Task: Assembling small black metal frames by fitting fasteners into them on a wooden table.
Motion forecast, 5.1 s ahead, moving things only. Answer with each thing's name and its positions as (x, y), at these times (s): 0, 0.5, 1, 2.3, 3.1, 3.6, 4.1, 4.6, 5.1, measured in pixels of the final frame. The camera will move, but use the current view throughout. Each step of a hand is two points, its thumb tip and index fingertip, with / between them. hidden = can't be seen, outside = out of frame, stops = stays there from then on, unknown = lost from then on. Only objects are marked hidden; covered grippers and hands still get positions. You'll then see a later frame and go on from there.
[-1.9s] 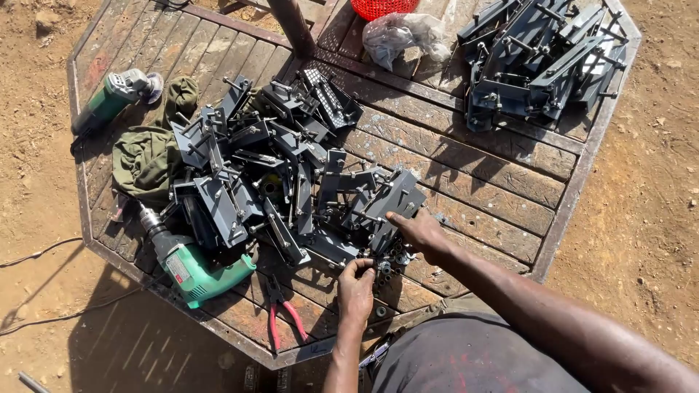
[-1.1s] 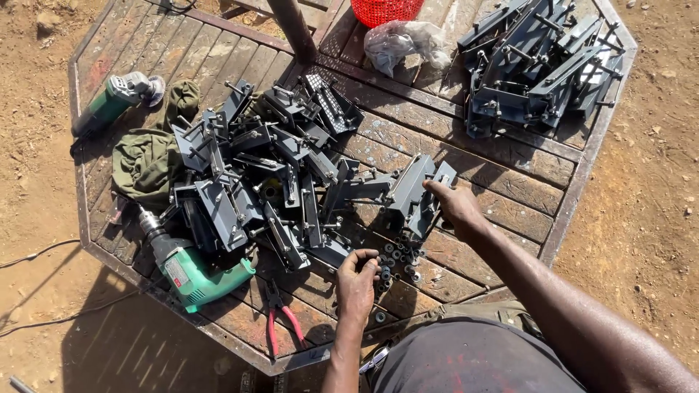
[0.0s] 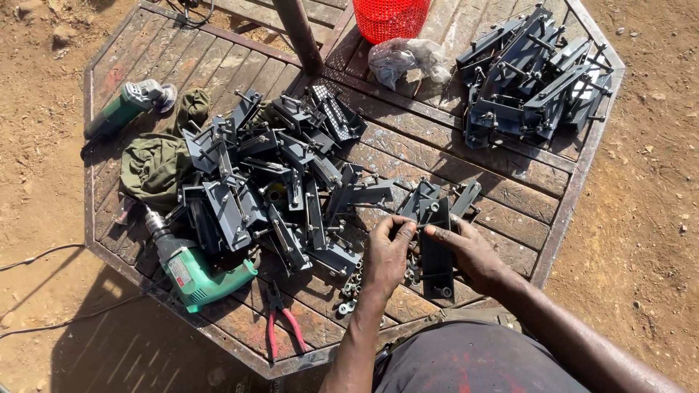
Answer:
black metal angle bracket with bolts: (437, 251) (438, 255) (437, 255) (445, 248) (446, 248) (441, 254) (443, 245) (458, 238) (448, 244)
left hand: (412, 224)/(416, 225) (407, 230)/(412, 220) (392, 216)/(412, 227) (408, 261)/(418, 259) (408, 258)/(421, 262) (407, 249)/(408, 241) (435, 254)/(427, 231) (443, 275)/(437, 269) (436, 280)/(431, 280)
right hand: (419, 230)/(421, 225) (419, 231)/(422, 236) (416, 235)/(418, 236) (436, 220)/(435, 229) (439, 219)/(439, 224) (430, 231)/(429, 221) (438, 237)/(442, 215) (455, 220)/(469, 198) (443, 212)/(448, 220)

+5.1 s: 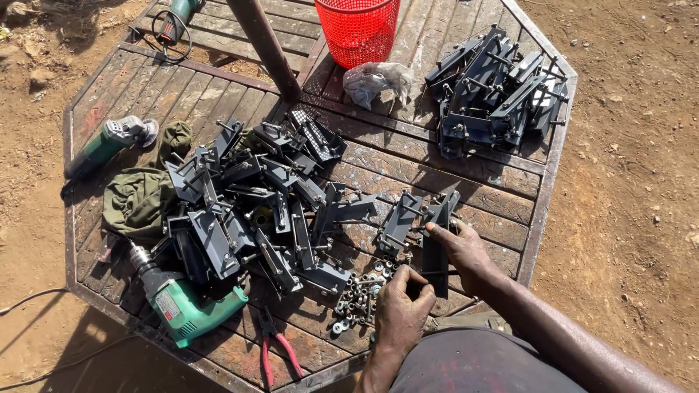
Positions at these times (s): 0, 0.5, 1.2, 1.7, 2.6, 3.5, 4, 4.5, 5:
black metal angle bracket with bolts: (435, 253) (429, 246) (429, 260) (420, 267) (419, 275) (415, 273) (415, 273) (418, 272) (436, 237)
left hand: (427, 289)/(422, 290) (409, 293)/(411, 287) (389, 233)/(391, 226) (382, 244)/(382, 233) (392, 256)/(391, 242) (378, 257)/(382, 245) (378, 249)/(382, 242) (371, 257)/(386, 243) (418, 279)/(414, 288)
right hand: (427, 223)/(433, 230) (415, 226)/(413, 213) (402, 251)/(407, 217) (408, 254)/(411, 223) (399, 266)/(403, 236) (393, 266)/(396, 236) (393, 263)/(399, 232) (399, 262)/(403, 231) (421, 215)/(421, 199)

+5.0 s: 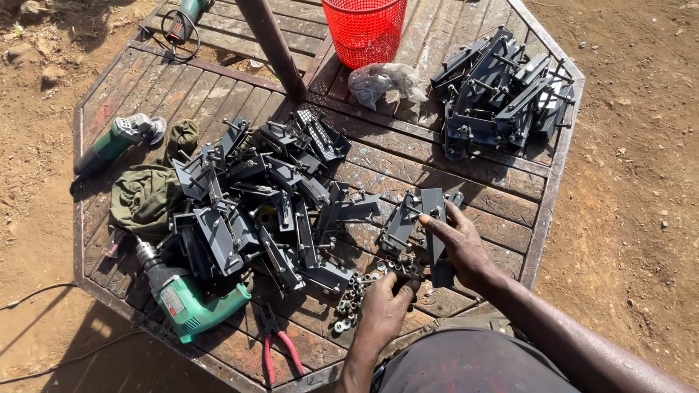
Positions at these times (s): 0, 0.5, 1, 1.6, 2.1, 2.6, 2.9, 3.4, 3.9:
black metal angle bracket with bolts: (437, 238) (437, 245) (442, 243) (443, 242) (442, 240) (442, 241) (441, 243) (438, 260) (471, 156)
left hand: (418, 279)/(415, 288) (423, 275)/(417, 277) (410, 283)/(424, 270) (401, 283)/(423, 271) (405, 282)/(422, 265) (406, 280)/(430, 273) (403, 278)/(424, 276) (388, 276)/(408, 267) (367, 273)/(378, 260)
right hand: (422, 216)/(423, 200) (423, 223)/(432, 206) (427, 222)/(428, 209) (428, 221)/(429, 210) (428, 218)/(426, 208) (428, 220)/(428, 210) (428, 223)/(432, 207) (421, 238)/(434, 226) (486, 128)/(479, 134)

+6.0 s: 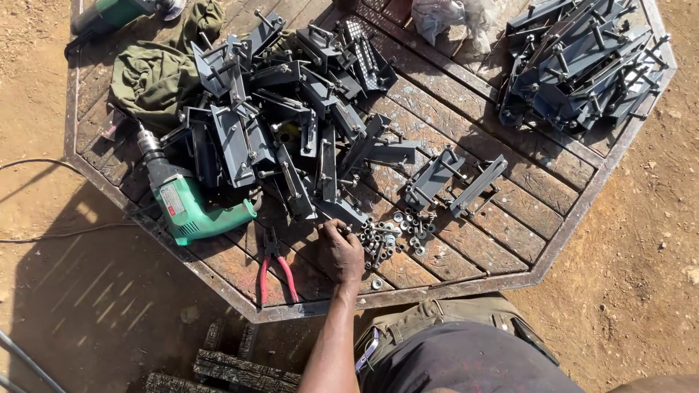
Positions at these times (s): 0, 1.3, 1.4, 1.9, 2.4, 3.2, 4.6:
black metal angle bracket with bolts: (477, 187) (468, 203) (476, 216) (472, 238) (488, 249) (499, 252) (492, 238)
left hand: (344, 235)/(344, 228) (344, 240)/(343, 230) (341, 241)/(340, 229) (412, 204)/(417, 207) (423, 215)/(423, 214) (431, 212)/(428, 208) (430, 202)/(428, 200)

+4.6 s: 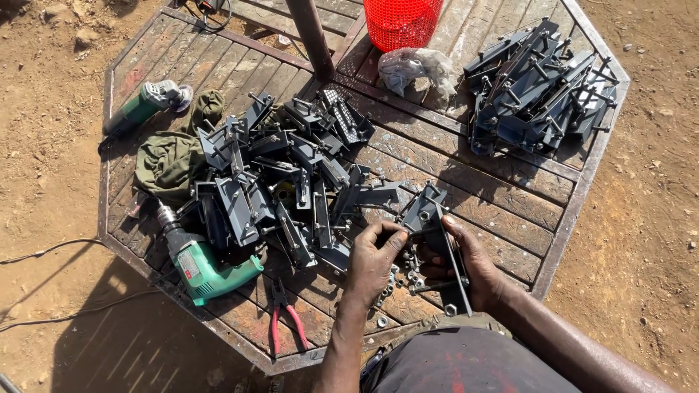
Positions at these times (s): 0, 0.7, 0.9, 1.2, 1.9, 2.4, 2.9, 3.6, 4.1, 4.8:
black metal angle bracket with bolts: (449, 260) (450, 258) (443, 259) (450, 245) (451, 246) (449, 246) (451, 247) (450, 247) (453, 249) (426, 277)
left hand: (403, 234)/(402, 233) (398, 233)/(397, 226) (402, 238)/(401, 225) (414, 252)/(414, 263) (412, 273)/(416, 262) (408, 259)/(413, 256) (403, 269)/(410, 263) (412, 264)/(415, 254) (401, 264)/(406, 258) (391, 250)/(396, 239)
right hand: (445, 223)/(414, 245) (444, 215)/(417, 241) (440, 217)/(420, 246) (450, 204)/(434, 228) (453, 204)/(423, 224) (452, 204)/(424, 225) (453, 205)/(423, 225) (454, 206)/(424, 224) (455, 207)/(430, 230) (410, 253)/(404, 241)

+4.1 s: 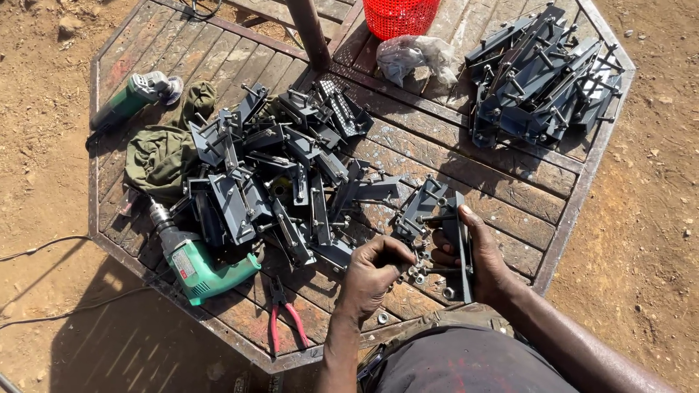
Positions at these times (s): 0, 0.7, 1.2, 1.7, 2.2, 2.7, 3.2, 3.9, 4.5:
black metal angle bracket with bolts: (458, 249) (430, 277) (428, 278) (428, 281) (431, 287) stops
left hand: (404, 265)/(410, 259) (394, 250)/(399, 239) (392, 251)/(394, 248) (393, 260)/(396, 252) (393, 264)/(392, 256) (387, 260)/(391, 262) (387, 259)/(392, 256) (384, 254)/(390, 258) (384, 260)/(389, 260)
right hand: (459, 206)/(434, 229) (413, 254)/(406, 240) (408, 255)/(405, 249) (407, 259)/(404, 249) (412, 263)/(411, 246) (402, 270)/(410, 268) (404, 262)/(410, 261) (407, 265)/(409, 257) (407, 271)/(411, 259)

